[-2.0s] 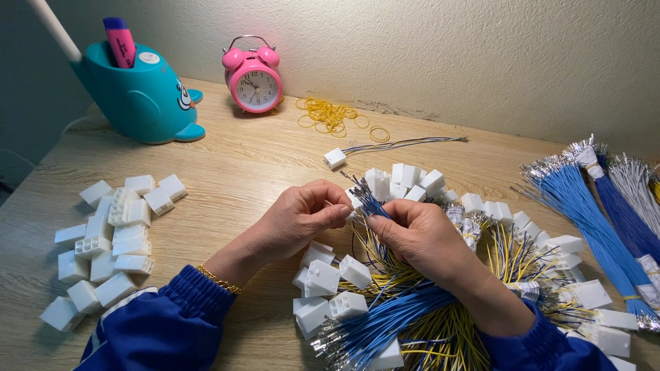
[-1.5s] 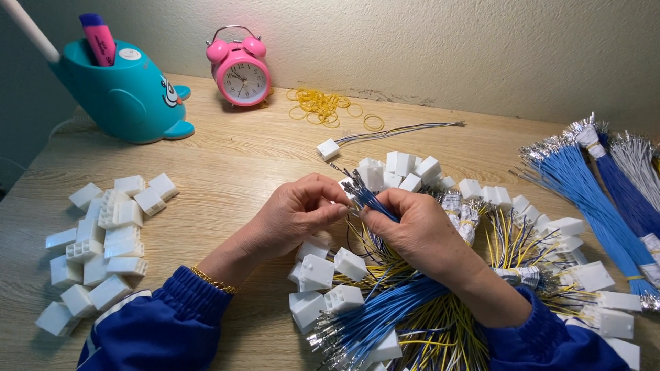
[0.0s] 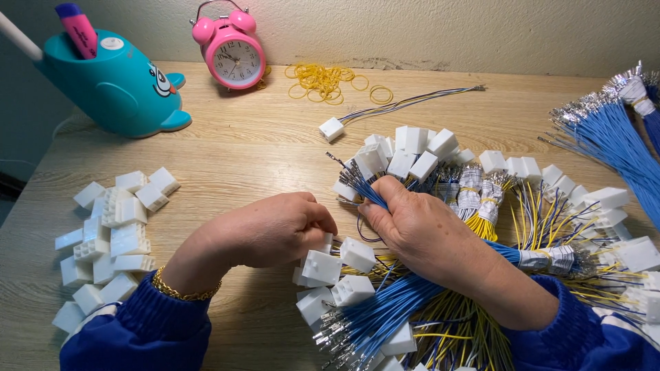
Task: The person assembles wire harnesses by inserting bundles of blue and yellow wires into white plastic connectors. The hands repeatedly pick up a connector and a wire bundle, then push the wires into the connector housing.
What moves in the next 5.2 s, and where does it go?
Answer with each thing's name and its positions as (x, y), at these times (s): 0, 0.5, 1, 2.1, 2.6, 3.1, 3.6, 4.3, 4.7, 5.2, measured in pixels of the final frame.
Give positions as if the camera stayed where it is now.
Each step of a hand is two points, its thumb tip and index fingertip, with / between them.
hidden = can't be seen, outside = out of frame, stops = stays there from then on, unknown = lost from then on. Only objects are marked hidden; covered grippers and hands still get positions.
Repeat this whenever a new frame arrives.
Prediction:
small bundle of blue wires: (366, 190) (367, 193) (367, 203) (370, 199) (378, 175) (372, 170) (379, 174) (368, 194) stops
white wired connector: (323, 243) (327, 213) (331, 205) (345, 204) (345, 204) (350, 197) (351, 196) hidden hidden hidden
white wired connector: hidden hidden (319, 227) (319, 227) (319, 227) (319, 227) (319, 227) (320, 217) (322, 214) (324, 208)
left hand: (329, 229)/(333, 238) (328, 214)/(343, 197) (329, 202)/(343, 181) (338, 202)/(338, 181) (348, 206)/(348, 183) (346, 191)/(350, 177) (347, 184)/(352, 181) (332, 185)/(348, 169) (319, 230)/(332, 184) (320, 206)/(336, 182)
right hand: (376, 202)/(371, 208) (376, 204)/(373, 210) (373, 216)/(373, 220) (372, 210)/(374, 218) (377, 192)/(377, 203) (369, 186)/(371, 195) (366, 194)/(370, 195) (364, 201)/(363, 217) (369, 194)/(366, 214) (365, 202)/(371, 219)

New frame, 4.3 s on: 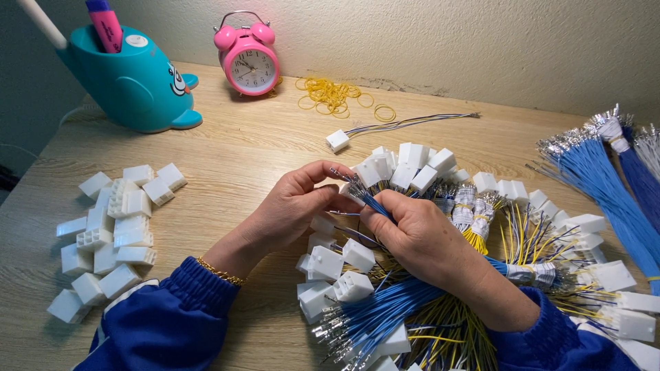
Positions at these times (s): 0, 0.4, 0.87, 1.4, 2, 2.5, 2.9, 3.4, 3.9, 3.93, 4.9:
small bundle of blue wires: (373, 203) (375, 199) (373, 203) (374, 202) (378, 204) (375, 210) (372, 209) (382, 189) (372, 188) (371, 189) (394, 180)
white wired connector: (323, 223) (325, 220) (327, 215) (333, 210) (334, 211) (334, 212) (339, 214) (343, 207) (350, 197) stops
left hand: (339, 192)/(355, 179) (324, 235)/(338, 192) (326, 212)/(341, 190) (330, 202)/(339, 200) (331, 200)/(342, 199) (335, 199)/(340, 199) (340, 203)/(343, 199) (341, 198)/(341, 191) (347, 178)/(352, 171) (348, 179)/(353, 171) (343, 184)/(353, 178)
right hand: (370, 209)/(367, 225) (376, 203)/(371, 221) (371, 210)/(375, 227) (376, 214)/(379, 227) (377, 214)/(376, 221) (369, 218)/(373, 217) (370, 217)/(372, 218) (375, 205)/(374, 208) (364, 197)/(364, 213) (364, 198)/(364, 213) (385, 194)/(384, 204)

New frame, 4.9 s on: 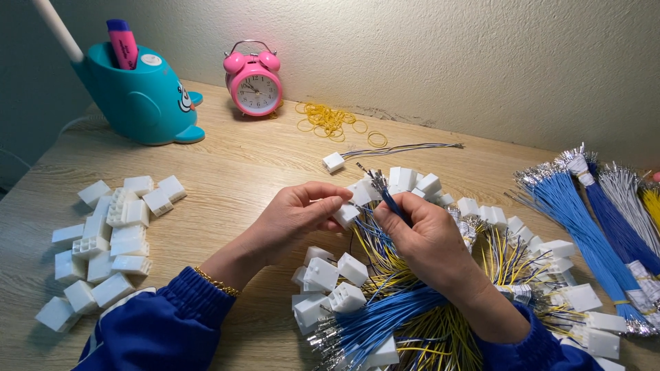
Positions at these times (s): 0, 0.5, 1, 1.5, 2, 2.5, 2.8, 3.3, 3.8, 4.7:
small bundle of blue wires: (389, 200) (365, 223) (377, 213) (370, 223) (369, 229) (370, 224) (372, 222) (371, 224) (366, 230) (368, 231)
white wired connector: (319, 256) (319, 256) (326, 245) (334, 234) stops
left hand: (341, 201)/(350, 197) (351, 204)/(350, 180) (347, 257)/(332, 259) (332, 237)/(347, 225) (335, 232)/(347, 230) (336, 229)/(341, 234) stops
right hand: (380, 212)/(379, 222) (361, 231)/(356, 247) (375, 218)/(367, 231) (363, 234)/(364, 248) (365, 239)/(368, 252) (366, 236)/(365, 250) (366, 236)/(364, 248) (368, 241)/(363, 246) (365, 236)/(364, 238) (369, 239)/(370, 242)

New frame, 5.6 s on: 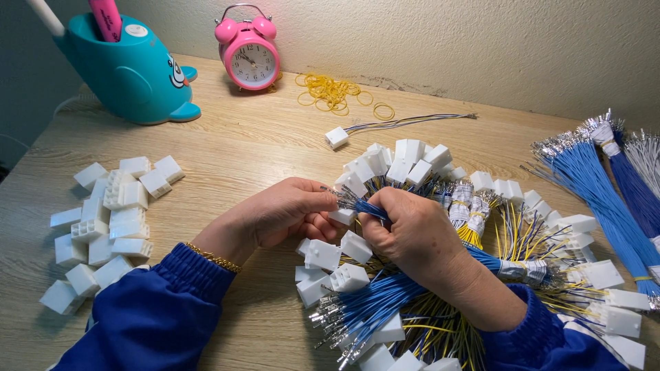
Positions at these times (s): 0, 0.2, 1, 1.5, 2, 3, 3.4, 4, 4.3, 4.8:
small bundle of blue wires: (367, 208) (367, 207) (357, 200) (363, 193) (368, 192) (378, 190) (387, 179) (399, 152) (389, 168) (377, 179)
bunch of white wired connectors: (334, 266) (334, 266) (334, 266) (334, 266) (334, 266) (334, 266) (372, 247) (350, 305) (345, 303) (324, 282)
left hand: (347, 202)/(347, 213) (347, 203)/(347, 215) (345, 174)/(343, 183) (351, 194)/(351, 195) (347, 201)/(349, 204) (353, 221)/(368, 203) (363, 211)/(376, 225) (369, 331)/(377, 301) (366, 313)/(371, 295) (313, 218)/(333, 225)
right hand: (367, 210)/(366, 216) (367, 208)/(365, 216) (350, 217)/(346, 224) (360, 209)/(356, 211) (367, 201)/(365, 217) (374, 209)/(376, 220) (381, 186)/(378, 204) (395, 168)/(398, 182) (383, 177)/(390, 196) (373, 191)/(379, 199)

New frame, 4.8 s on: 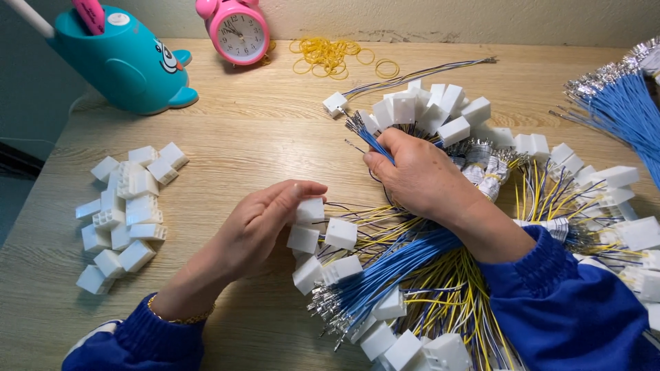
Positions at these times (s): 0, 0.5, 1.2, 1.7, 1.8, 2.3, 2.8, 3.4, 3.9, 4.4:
small bundle of blue wires: (372, 142) (369, 142) (369, 137) (369, 145) (368, 145) (362, 142) stops
white wired connector: (310, 211) (307, 201) (324, 149) (329, 152) (329, 152) (329, 153) (329, 152) (334, 153) (338, 156) (341, 156)
left hand: (300, 188)/(327, 194) (316, 217)/(326, 204) (319, 150)/(337, 133) (320, 146)/(336, 139) (320, 145)/(338, 139) (321, 149)/(337, 139) (325, 153)/(337, 140) (329, 154)/(340, 139) (333, 156)/(343, 142) (338, 159)/(345, 144)
right hand: (368, 155)/(378, 163) (370, 155)/(371, 162) (363, 156)/(368, 162) (364, 164)/(368, 166) (363, 166)/(367, 168) (360, 161)/(367, 176) (359, 167)/(366, 181) (360, 168)/(366, 179) (357, 164)/(364, 175) (359, 163)/(364, 170)

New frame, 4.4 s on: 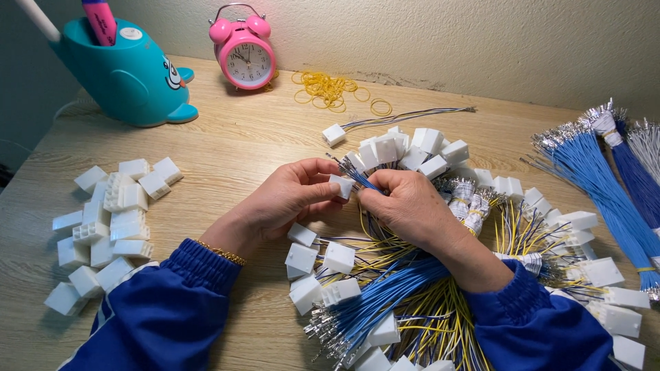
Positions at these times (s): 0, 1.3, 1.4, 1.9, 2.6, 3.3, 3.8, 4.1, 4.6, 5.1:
small bundle of blue wires: (362, 179) (356, 176) (356, 176) (356, 173) (363, 171) (375, 179) (370, 189) (359, 197) (362, 187) (362, 185)
white wired connector: (301, 235) (301, 235) (301, 235) (301, 235) (301, 235) (301, 235) (301, 235) (301, 235) (308, 230) (316, 237)
left hand: (339, 188)/(345, 175) (338, 170)/(341, 166) (338, 170)/(340, 166) (343, 176)/(343, 169) (342, 180)/(345, 176) (343, 190)/(344, 179) (333, 190)/(350, 175) (327, 187)/(345, 174) (312, 242)/(318, 234) (333, 230)/(327, 241)
right hand: (360, 195)/(364, 202) (358, 191)/(361, 198) (354, 190)/(357, 197) (359, 181)/(359, 195) (361, 183)/(363, 196) (361, 192)/(367, 192) (359, 202)/(361, 203) (354, 208)/(350, 212) (356, 202)/(352, 205) (358, 200)/(355, 203)

